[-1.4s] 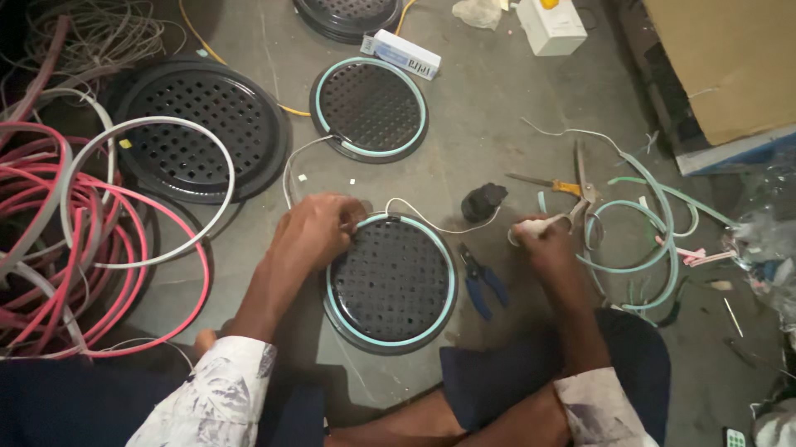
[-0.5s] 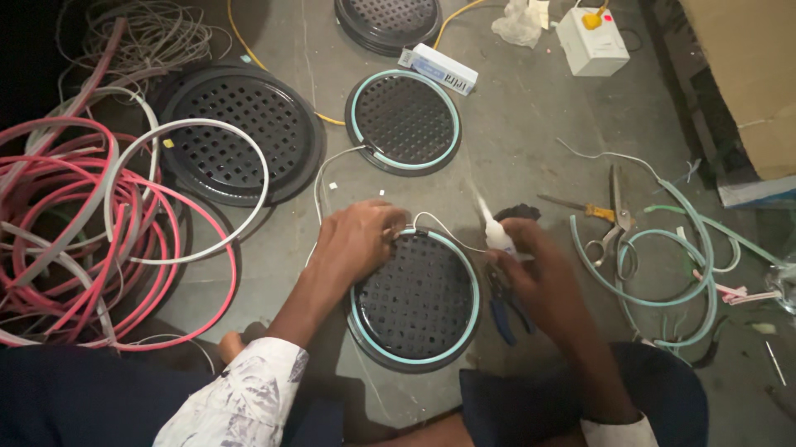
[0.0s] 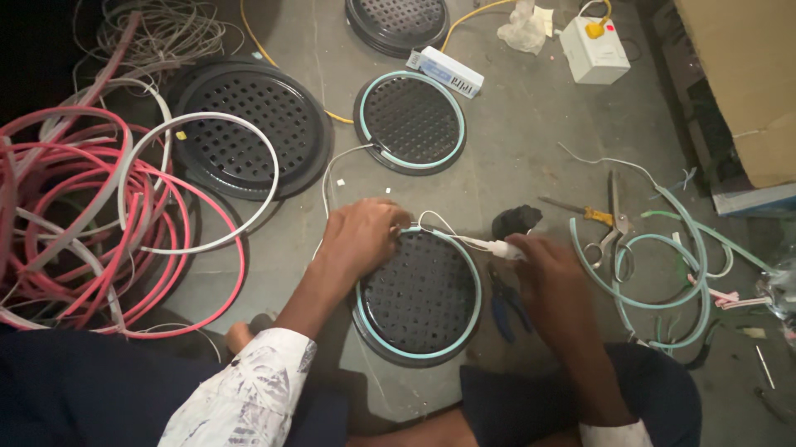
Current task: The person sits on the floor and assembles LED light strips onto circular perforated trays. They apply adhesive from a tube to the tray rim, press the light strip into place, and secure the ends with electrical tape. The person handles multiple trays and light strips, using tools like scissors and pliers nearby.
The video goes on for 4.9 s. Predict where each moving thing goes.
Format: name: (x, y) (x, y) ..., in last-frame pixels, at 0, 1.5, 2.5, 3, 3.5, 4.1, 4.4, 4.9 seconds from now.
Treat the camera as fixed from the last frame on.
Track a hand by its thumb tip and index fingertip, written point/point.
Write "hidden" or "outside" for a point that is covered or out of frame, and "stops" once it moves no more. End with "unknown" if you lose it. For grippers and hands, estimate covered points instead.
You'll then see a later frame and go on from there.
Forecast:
white glue bottle with long nozzle: (506, 250) (494, 243) (512, 241) (510, 241) (477, 248) (467, 248) (463, 244) (461, 241)
left hand: (390, 231)/(406, 223) (391, 229)/(408, 220) (389, 240)/(402, 231) (381, 244)/(401, 223) (363, 244)/(367, 234) (361, 241)/(371, 234) (372, 250)/(357, 240) (372, 250)/(357, 241)
right hand: (517, 264)/(514, 238) (516, 254)/(506, 231) (519, 253)/(520, 231) (517, 254)/(519, 231) (487, 263)/(483, 237) (483, 266)/(471, 237) (480, 257)/(470, 232) (479, 255)/(468, 228)

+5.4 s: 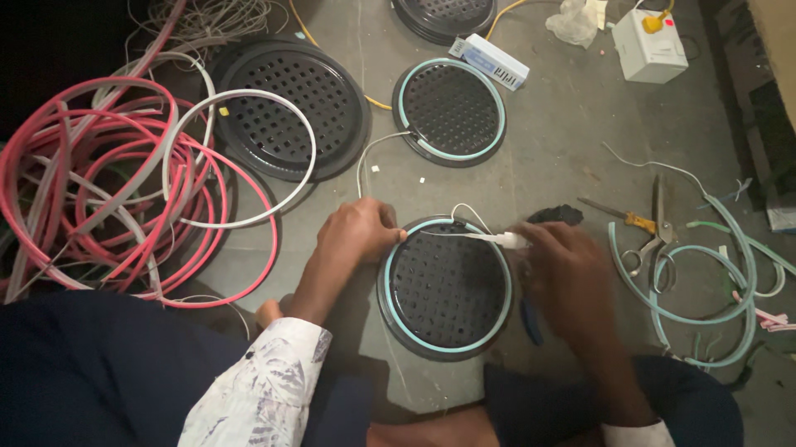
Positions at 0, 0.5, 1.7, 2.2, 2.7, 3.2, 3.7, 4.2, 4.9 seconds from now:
white glue bottle with long nozzle: (511, 240) (498, 247) (507, 247) (571, 247) (583, 271) (580, 262) (580, 264) (582, 275) (590, 269)
black perforated tray with blue LED ring: (445, 287) (446, 286) (448, 288) (446, 286) (454, 282) (394, 152) (513, 81) (546, 110) (544, 105)
left hand: (404, 238)/(389, 228) (396, 243)/(393, 237) (397, 244)/(392, 238) (401, 242)/(388, 235) (434, 240)/(424, 231) (303, 115)/(314, 117) (478, 83)/(472, 85) (523, 113)/(505, 119) (367, 257)/(344, 251)
right hand: (522, 262)/(519, 228) (515, 261)/(505, 233) (520, 260)/(513, 234) (568, 255)/(577, 237) (578, 269)/(588, 257) (568, 260)/(569, 260) (566, 266)/(571, 261) (567, 278)/(572, 276) (514, 290)/(533, 299)

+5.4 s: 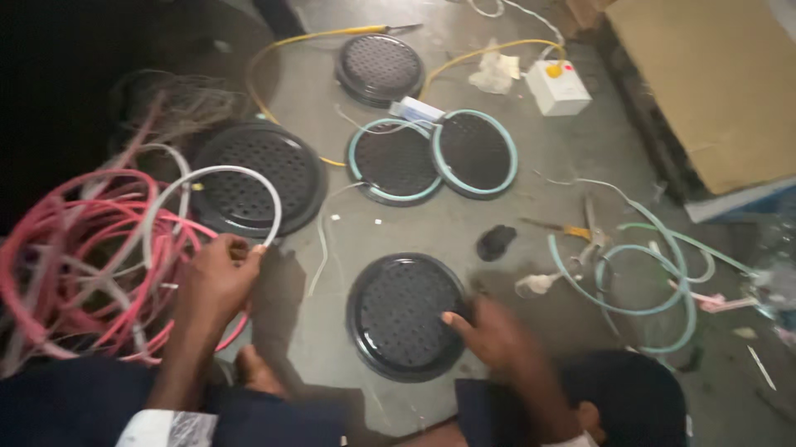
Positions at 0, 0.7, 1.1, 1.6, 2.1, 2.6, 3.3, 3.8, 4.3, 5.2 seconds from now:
blue and white LED strip with wire lead: (665, 303) (668, 311) (697, 302) (558, 348) (323, 425) (339, 415) (334, 432) (337, 421) (325, 414) (320, 418)
left hand: (260, 246)/(243, 245) (310, 259)/(300, 258) (318, 266)/(308, 262) (336, 263)/(330, 261) (289, 229)/(328, 251) (303, 262)/(301, 258) (334, 304)/(331, 290) (328, 293)/(322, 265) (364, 279)/(375, 258) (349, 278)/(352, 268)
right hand: (448, 319)/(474, 320) (671, 304)/(684, 323) (723, 273)/(718, 290) (714, 255)/(728, 242) (332, 441)/(327, 401) outside/(488, 397) (478, 411)/(491, 364) (364, 313)/(369, 288) (366, 306)/(375, 286) (371, 305)/(373, 287)

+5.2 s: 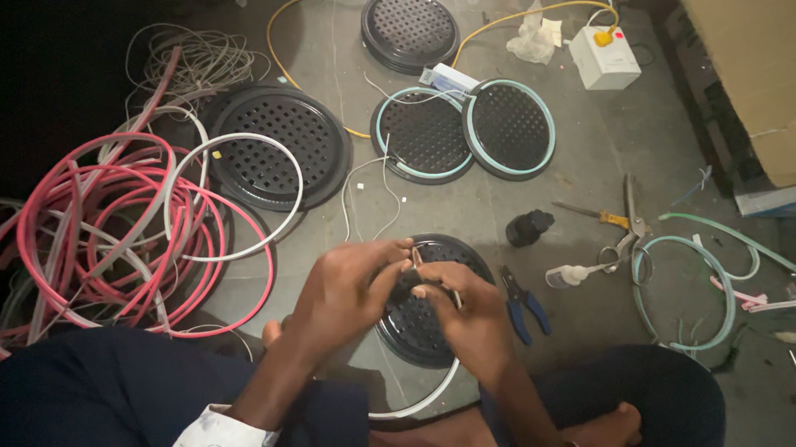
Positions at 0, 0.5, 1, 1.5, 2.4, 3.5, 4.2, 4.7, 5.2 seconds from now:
blue and white LED strip with wire lead: (379, 416) (383, 415) (382, 414) (382, 414) (382, 414) (382, 414) (382, 414) (392, 415) (412, 397)
black electrical tape roll: (414, 267) (411, 277) (418, 264) (422, 284) (414, 258) hidden hidden hidden hidden
piece of black electrical tape: hidden hidden hidden hidden hidden (482, 241) (453, 234) (433, 216) (421, 236)
left hand: (403, 265)/(405, 254) (378, 240)/(379, 248) (415, 285)/(394, 271) (433, 316)/(424, 296) (424, 271)/(417, 269) (455, 329)/(448, 315) (382, 317)/(372, 306) (377, 258)/(364, 245) (397, 271)/(395, 261)
right hand: (420, 292)/(422, 274) (425, 297)/(418, 285) (445, 270)/(438, 242) (442, 269)/(441, 270) (452, 269)/(475, 260) (463, 241)/(488, 225) (451, 241)/(466, 220) (430, 231)/(452, 204) (425, 249)/(433, 219)

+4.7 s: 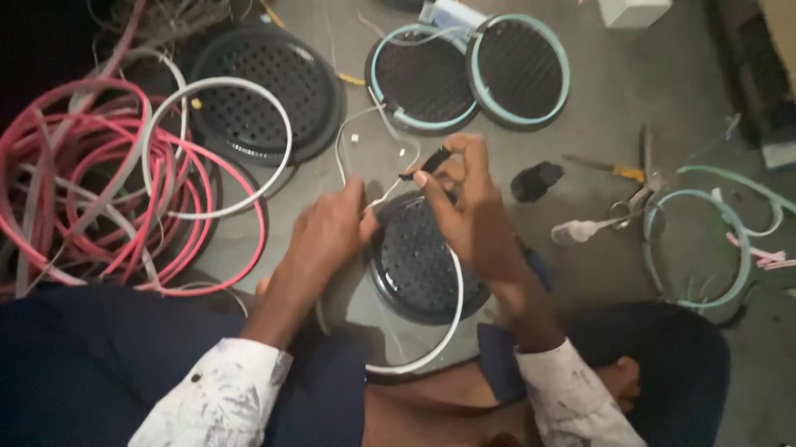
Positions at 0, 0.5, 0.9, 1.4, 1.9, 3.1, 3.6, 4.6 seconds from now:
blue and white LED strip with wire lead: (383, 370) (399, 355) (384, 345) (377, 346) (384, 341) (396, 333) (386, 321) (396, 345)
piece of black electrical tape: (428, 164) (416, 187) (413, 190) (421, 179) (422, 176) (397, 199) (395, 197) (417, 203)
left hand: (370, 212)/(357, 198) (390, 224)/(389, 214) (385, 221)/(388, 211) (397, 205)/(389, 197) (394, 195)/(384, 185) (389, 198)/(391, 195) (389, 191)/(386, 185) (399, 200)/(405, 214)
right hand: (425, 180)/(449, 150) (420, 200)/(428, 167) (408, 212)/(420, 169) (410, 204)/(435, 160) (410, 194)/(439, 152) (416, 205)/(438, 161) (408, 206)/(392, 188) (405, 209)/(393, 199)

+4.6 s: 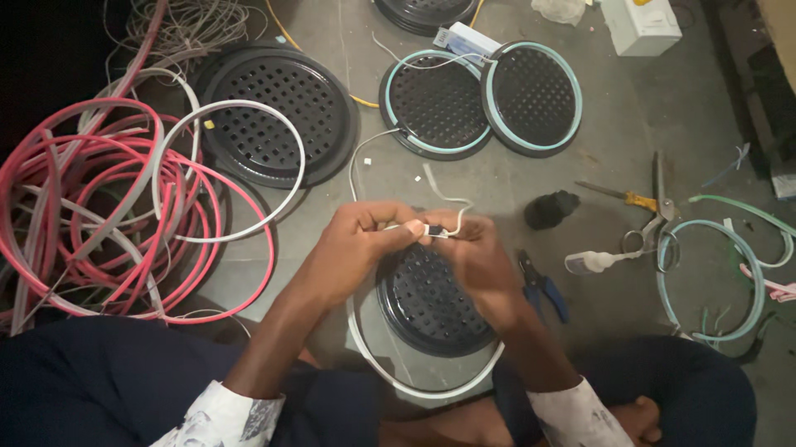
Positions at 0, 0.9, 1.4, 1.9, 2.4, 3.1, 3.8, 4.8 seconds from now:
blue and white LED strip with wire lead: (425, 395) (432, 380) (428, 388) (436, 390) (438, 381) (435, 375) (426, 367) (430, 360)
piece of black electrical tape: (434, 231) (414, 221) (410, 209) (414, 217) (428, 227) (420, 223) (423, 234) (422, 227)
left hand: (417, 228)/(423, 243) (400, 209)/(401, 208) (398, 205)/(404, 210) (406, 212)/(408, 221) (418, 228)/(413, 229) (408, 229)/(401, 229) (407, 228)/(404, 228) (414, 230)/(407, 220)
right hand: (421, 235)/(408, 224) (412, 253)/(399, 268) (453, 218)/(457, 186) (437, 242)/(422, 225) (445, 212)/(438, 206) (435, 216)/(447, 178) (431, 245)/(429, 218) (440, 216)/(434, 211)

